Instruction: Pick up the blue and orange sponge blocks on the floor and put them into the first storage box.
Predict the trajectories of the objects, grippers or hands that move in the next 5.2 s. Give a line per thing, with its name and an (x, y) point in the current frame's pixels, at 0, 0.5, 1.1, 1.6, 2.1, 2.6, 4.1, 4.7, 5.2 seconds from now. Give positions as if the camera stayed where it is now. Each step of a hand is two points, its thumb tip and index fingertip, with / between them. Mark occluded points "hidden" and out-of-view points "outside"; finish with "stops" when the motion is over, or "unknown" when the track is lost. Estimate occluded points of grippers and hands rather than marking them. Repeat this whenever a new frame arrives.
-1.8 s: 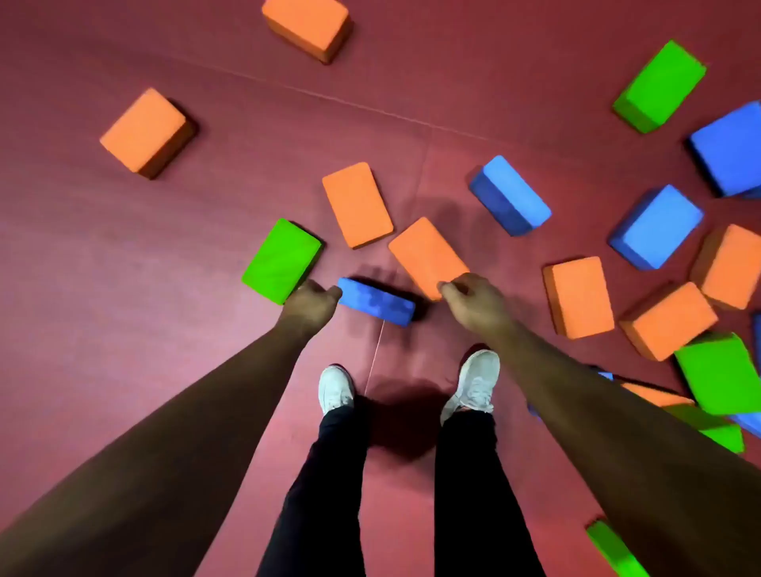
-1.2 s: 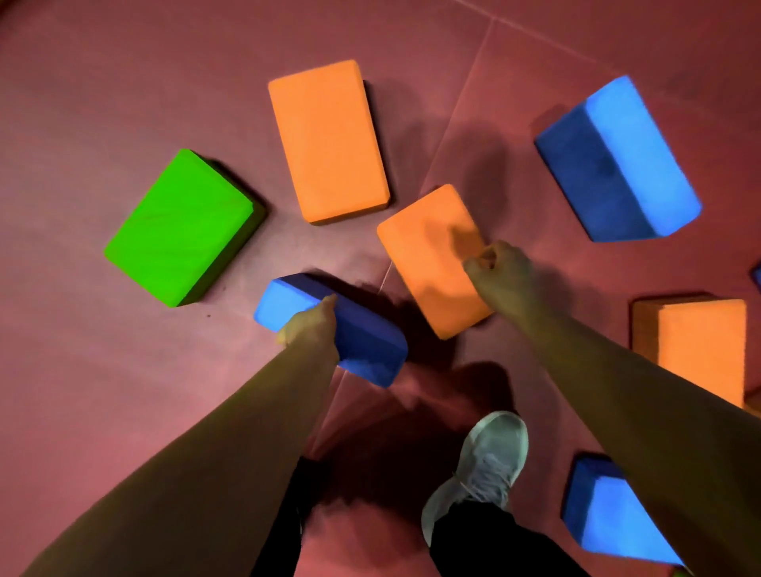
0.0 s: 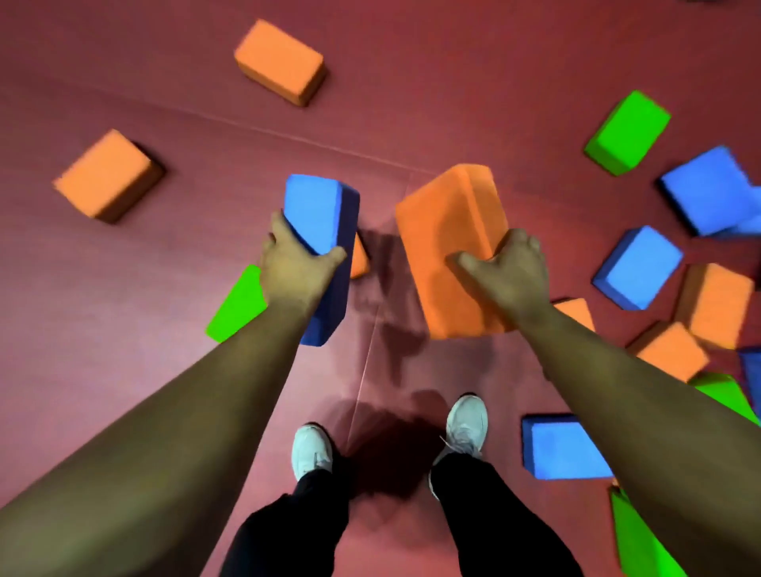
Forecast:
blue sponge block: (319, 252) hidden hidden hidden outside outside outside stops
orange sponge block: (455, 251) hidden hidden outside outside outside outside outside outside

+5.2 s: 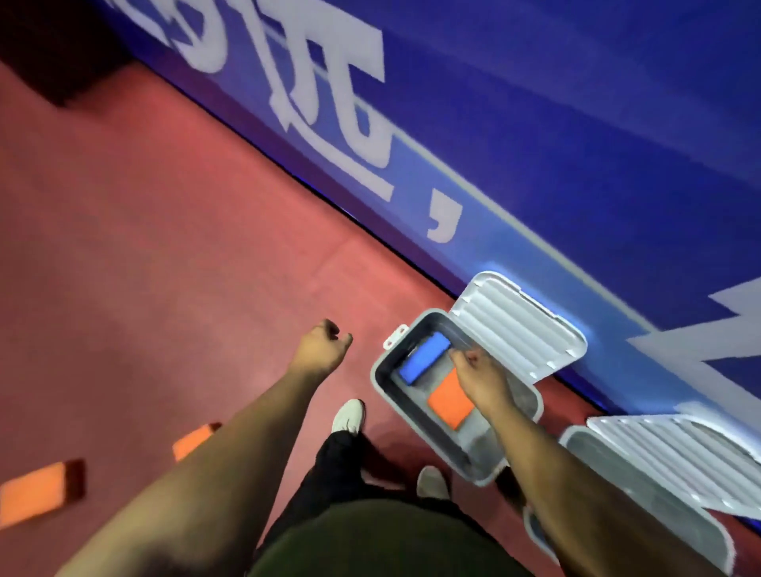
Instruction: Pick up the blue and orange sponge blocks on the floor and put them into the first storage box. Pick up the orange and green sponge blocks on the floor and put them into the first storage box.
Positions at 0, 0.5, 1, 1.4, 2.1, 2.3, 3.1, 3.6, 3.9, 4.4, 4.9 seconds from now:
orange sponge block: (38, 493) (38, 493) (38, 493) (38, 493) (38, 493) (38, 493) (38, 493) (38, 493) (36, 497) (12, 529) outside
left hand: (347, 334)/(336, 335) (180, 504)/(181, 524) (54, 556)/(64, 565) outside outside outside outside outside (41, 508)/(48, 497) (9, 546)/(33, 543) outside
right hand: (453, 351)/(457, 372) (323, 384)/(344, 390) (119, 386)/(149, 377) (34, 346)/(64, 342) outside outside outside outside outside outside outside

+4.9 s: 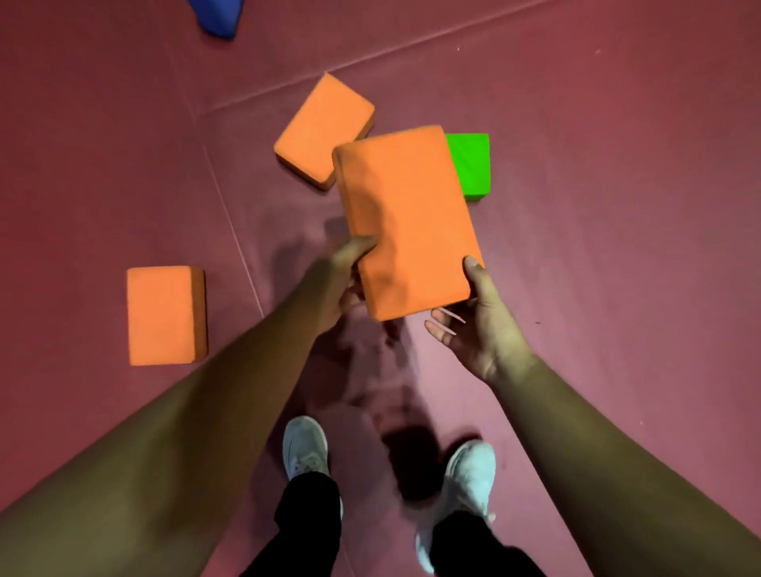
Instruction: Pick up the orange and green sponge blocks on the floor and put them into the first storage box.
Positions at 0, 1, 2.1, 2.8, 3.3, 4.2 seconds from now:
orange sponge block: (408, 221) (377, 181) hidden hidden hidden hidden
green sponge block: (471, 164) (443, 169) outside hidden hidden outside
left hand: (379, 245)/(375, 261) (376, 172)/(355, 185) unknown
right hand: (462, 265)/(445, 283) (437, 165)/(445, 140) unknown

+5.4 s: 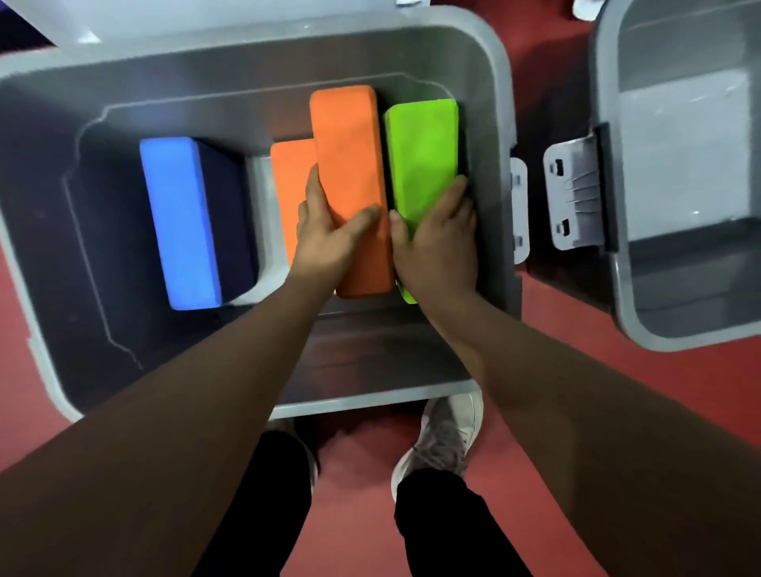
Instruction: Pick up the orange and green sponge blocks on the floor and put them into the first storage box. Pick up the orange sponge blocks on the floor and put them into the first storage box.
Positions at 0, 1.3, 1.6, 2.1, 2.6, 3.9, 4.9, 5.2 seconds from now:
orange sponge block: (352, 188) (326, 208) stops
green sponge block: (422, 184) (424, 237) stops

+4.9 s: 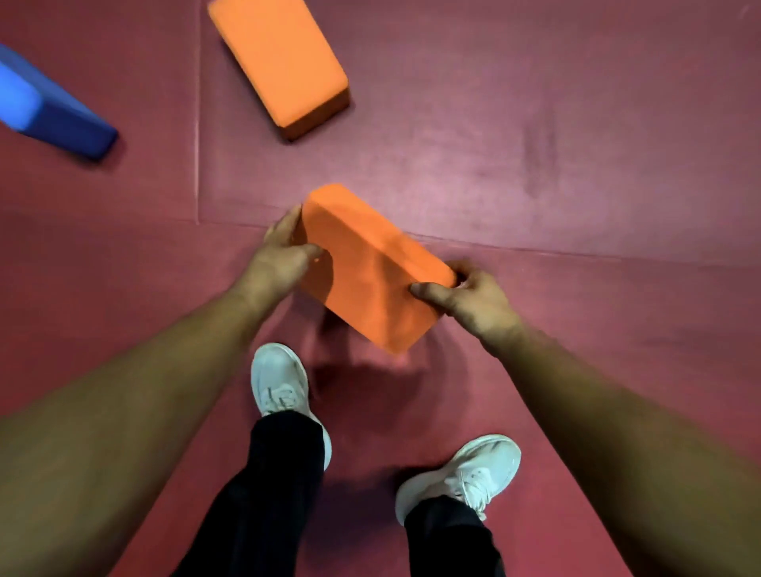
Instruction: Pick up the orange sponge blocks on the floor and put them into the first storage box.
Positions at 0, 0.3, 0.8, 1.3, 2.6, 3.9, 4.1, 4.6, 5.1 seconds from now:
orange sponge block: (372, 268) (250, 114) (150, 68) (194, 110) hidden hidden hidden outside outside
orange sponge block: (282, 62) (282, 62) (282, 62) (278, 49) hidden hidden hidden hidden outside
left hand: (333, 250)/(316, 206) (194, 142)/(179, 141) (142, 82)/(116, 94) (203, 119)/(160, 119) unknown
right hand: (412, 288)/(434, 271) (325, 141)/(334, 171) (254, 44)/(273, 63) (282, 74)/(325, 60) unknown

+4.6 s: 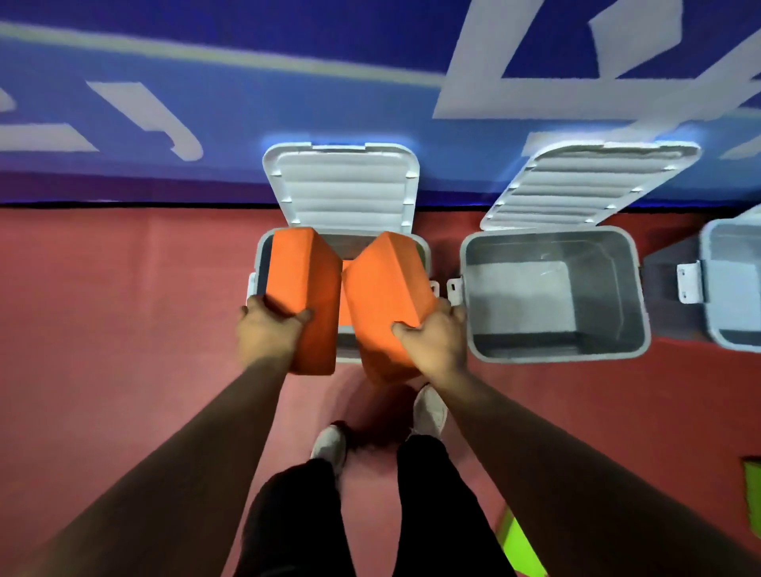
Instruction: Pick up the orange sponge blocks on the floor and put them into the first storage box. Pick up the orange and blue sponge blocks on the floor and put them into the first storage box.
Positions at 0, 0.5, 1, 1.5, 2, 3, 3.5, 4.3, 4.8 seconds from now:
orange sponge block: (303, 300) (307, 278) (324, 287) (315, 285) (315, 285) hidden hidden hidden hidden
orange sponge block: (389, 307) (350, 280) (348, 281) (336, 265) (336, 265) hidden hidden hidden hidden
left hand: (312, 309)/(274, 306) (318, 274)/(290, 273) (336, 292)/(315, 278) (307, 237)/(301, 238) (343, 314)/(335, 314) outside outside outside outside
right hand: (393, 324)/(434, 312) (348, 281)/(374, 279) (353, 286)/(359, 285) (377, 249)/(389, 253) (468, 383)/(466, 394) outside outside outside outside

